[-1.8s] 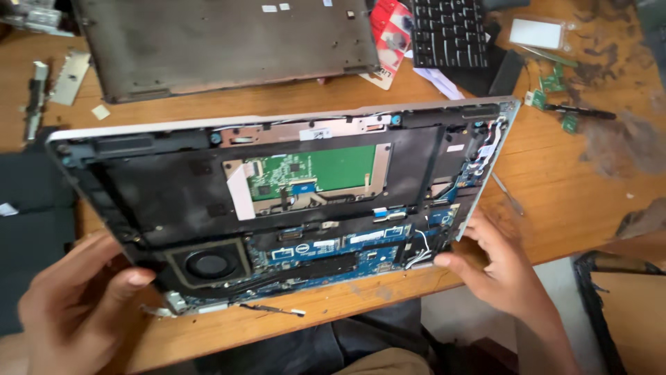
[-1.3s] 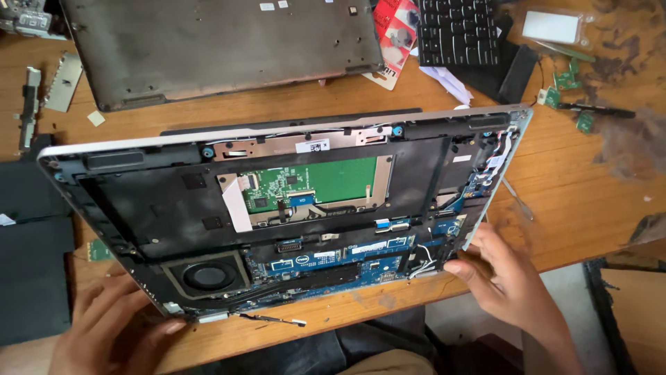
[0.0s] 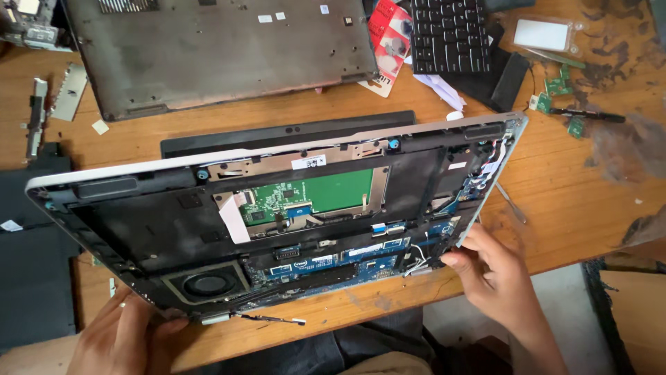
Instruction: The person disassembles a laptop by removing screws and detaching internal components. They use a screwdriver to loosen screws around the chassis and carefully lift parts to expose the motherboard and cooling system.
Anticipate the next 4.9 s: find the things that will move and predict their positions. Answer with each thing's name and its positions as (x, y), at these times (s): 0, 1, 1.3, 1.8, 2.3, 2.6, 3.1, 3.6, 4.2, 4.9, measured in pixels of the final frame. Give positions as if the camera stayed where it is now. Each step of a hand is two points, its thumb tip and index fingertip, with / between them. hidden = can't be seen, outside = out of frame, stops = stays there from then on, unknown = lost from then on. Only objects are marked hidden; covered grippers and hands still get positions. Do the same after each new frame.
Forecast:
opened laptop with exposed motherboard: (291, 224) (279, 216) (276, 220) (282, 226) (282, 233) (301, 226) (320, 209) (324, 207) (324, 201) (324, 197)
left hand: (179, 318)/(159, 297) (171, 311)/(149, 279) (168, 312)/(149, 291) (149, 298)/(162, 272) (154, 301)/(156, 269) (144, 322)/(148, 298) (163, 321)/(159, 284) (151, 330)/(148, 304) (151, 326)/(139, 302) (150, 326)/(142, 300)
right hand: (446, 255)/(447, 238) (452, 243)/(445, 229) (451, 249)/(444, 231) (451, 242)/(454, 222) (445, 259)/(452, 247) (440, 256)/(447, 243) (435, 254)/(436, 230) (435, 254)/(434, 221) stops

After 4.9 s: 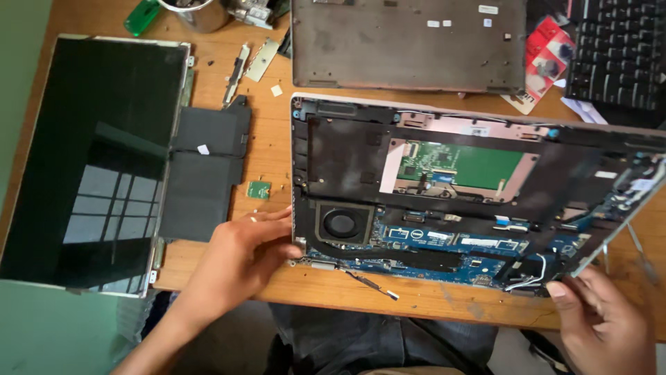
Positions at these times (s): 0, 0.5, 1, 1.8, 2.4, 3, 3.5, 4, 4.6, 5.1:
opened laptop with exposed motherboard: (453, 196) (451, 215) (450, 209) (450, 196) (447, 201) (443, 201) (441, 200) (431, 196) (428, 205) (433, 203)
left hand: (295, 252)/(296, 230) (284, 257)/(297, 232) (288, 259)/(301, 226) (294, 246)/(297, 230) (290, 251)/(295, 237) (301, 262)/(307, 235) (310, 258)/(306, 232) (303, 254)/(302, 232) (311, 247)/(297, 217) (397, 260)/(380, 239)
right hand: (554, 286)/(559, 258) (558, 287)/(563, 272) (559, 287)/(569, 277) (556, 286)/(565, 257) (567, 281)/(563, 274) (542, 290)/(554, 263) (550, 291)/(562, 259) (582, 282)/(589, 260) (650, 279)/(643, 256) outside

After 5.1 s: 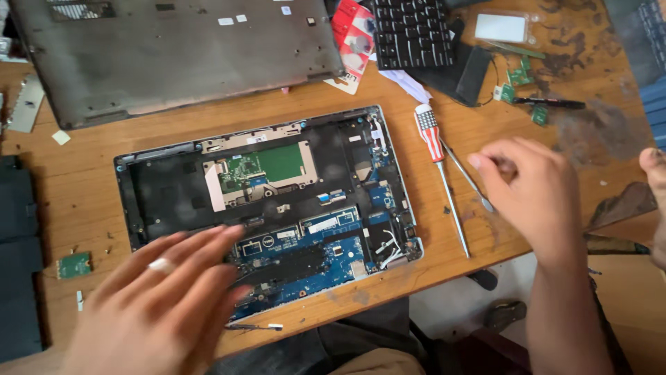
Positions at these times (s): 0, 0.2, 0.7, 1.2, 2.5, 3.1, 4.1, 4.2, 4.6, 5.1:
screwdriver with American flag handle: (439, 165) (429, 163) (413, 165) (637, 194) (500, 334) (447, 347) (450, 187) (450, 187) (450, 196) (450, 196)
metal tweezers: (516, 49) (516, 49) (516, 49) (516, 49) (516, 49) (516, 49) (516, 49) (516, 49) (516, 48) (515, 32)
left hand: (244, 288)/(224, 272) (317, 261)/(327, 233) (400, 205)/(406, 193) (395, 210)/(398, 198) (398, 207)/(402, 193) (401, 201)/(405, 188) (402, 216)/(412, 197) (401, 216)/(412, 197) (403, 215)/(415, 196) (399, 215)/(404, 202)
right hand: (471, 160)/(482, 157) (442, 153)/(460, 148) (408, 150)/(418, 149) (656, 186)/(658, 181) (511, 353)/(524, 346) (457, 364)/(452, 352) (471, 214)/(450, 198) (474, 210)/(453, 194) (518, 57)/(514, 57) (518, 34)/(516, 29)

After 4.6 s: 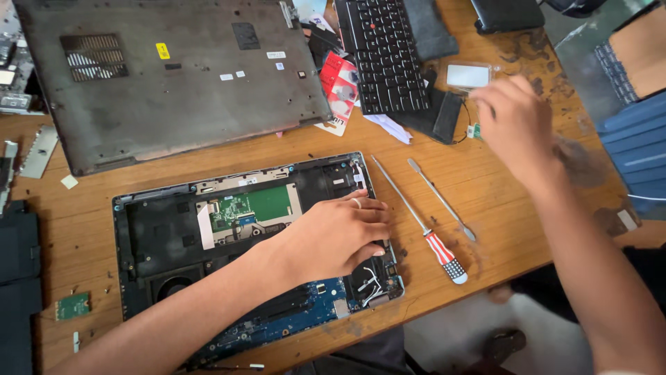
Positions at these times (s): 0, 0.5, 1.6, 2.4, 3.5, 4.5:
metal tweezers: (477, 96) (473, 83) (428, 316) (404, 308) (405, 310) (405, 315)
right hand: (479, 104)/(475, 104) (476, 85)/(474, 81) (427, 322)/(427, 310) (410, 320)/(414, 308) (410, 322)/(417, 315) (409, 322)/(419, 329)

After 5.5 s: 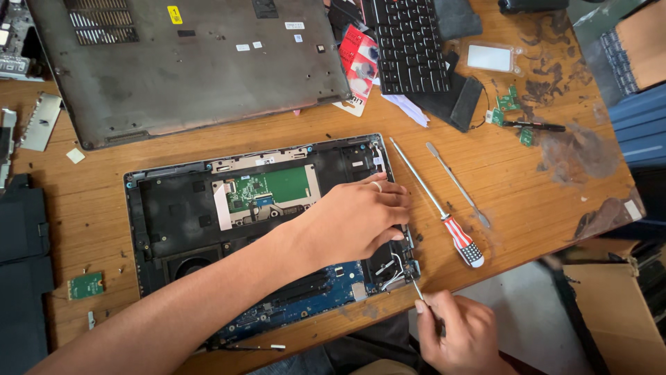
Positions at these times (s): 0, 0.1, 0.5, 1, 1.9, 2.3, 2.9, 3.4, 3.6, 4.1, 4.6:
opened laptop with exposed motherboard: (271, 236) (271, 236) (269, 235) (269, 237) (276, 240) (280, 233) (270, 228) (278, 236) (266, 252) (274, 244) (269, 246)
metal tweezers: (425, 302) (425, 302) (432, 296) (488, 282) (437, 280) (435, 277) (439, 278) (454, 284) (437, 285) outside (206, 367)
left hand: (397, 239)/(404, 222) (396, 240)/(404, 222) (397, 238)/(403, 224) (396, 238)/(405, 223) (386, 187)/(357, 140) (391, 184)/(363, 130) (402, 178)/(379, 124) (378, 168)/(358, 126) (328, 184)/(302, 134) (146, 249)/(105, 201) (159, 236)/(111, 183)
right hand: (421, 303)/(429, 307) (420, 302)/(429, 306) (437, 308)/(442, 296) (484, 295)/(490, 281) (394, 293)/(421, 255) (395, 286)/(423, 253) (394, 286)/(423, 252) (409, 299)/(425, 258) (441, 304)/(414, 303) outside outside/(238, 374)

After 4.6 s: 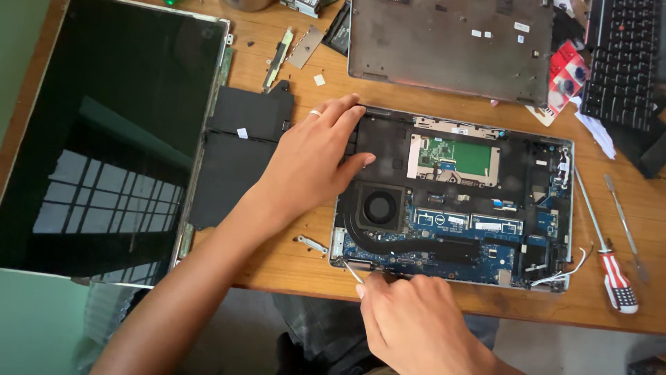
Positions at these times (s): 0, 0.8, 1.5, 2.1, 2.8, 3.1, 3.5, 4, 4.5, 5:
metal tweezers: (356, 275) (348, 272) (347, 269) (347, 272) (346, 272) (346, 272) (345, 271) (349, 281) (345, 287) (356, 283)
right hand: (366, 295)/(376, 294) (365, 301)/(368, 287) (363, 308)/(363, 263) (352, 298)/(361, 259) (349, 296)/(359, 277) (349, 295)/(358, 281) (345, 294)/(355, 281) (362, 314)/(371, 301) (351, 302)/(354, 323) (359, 296)/(362, 292)

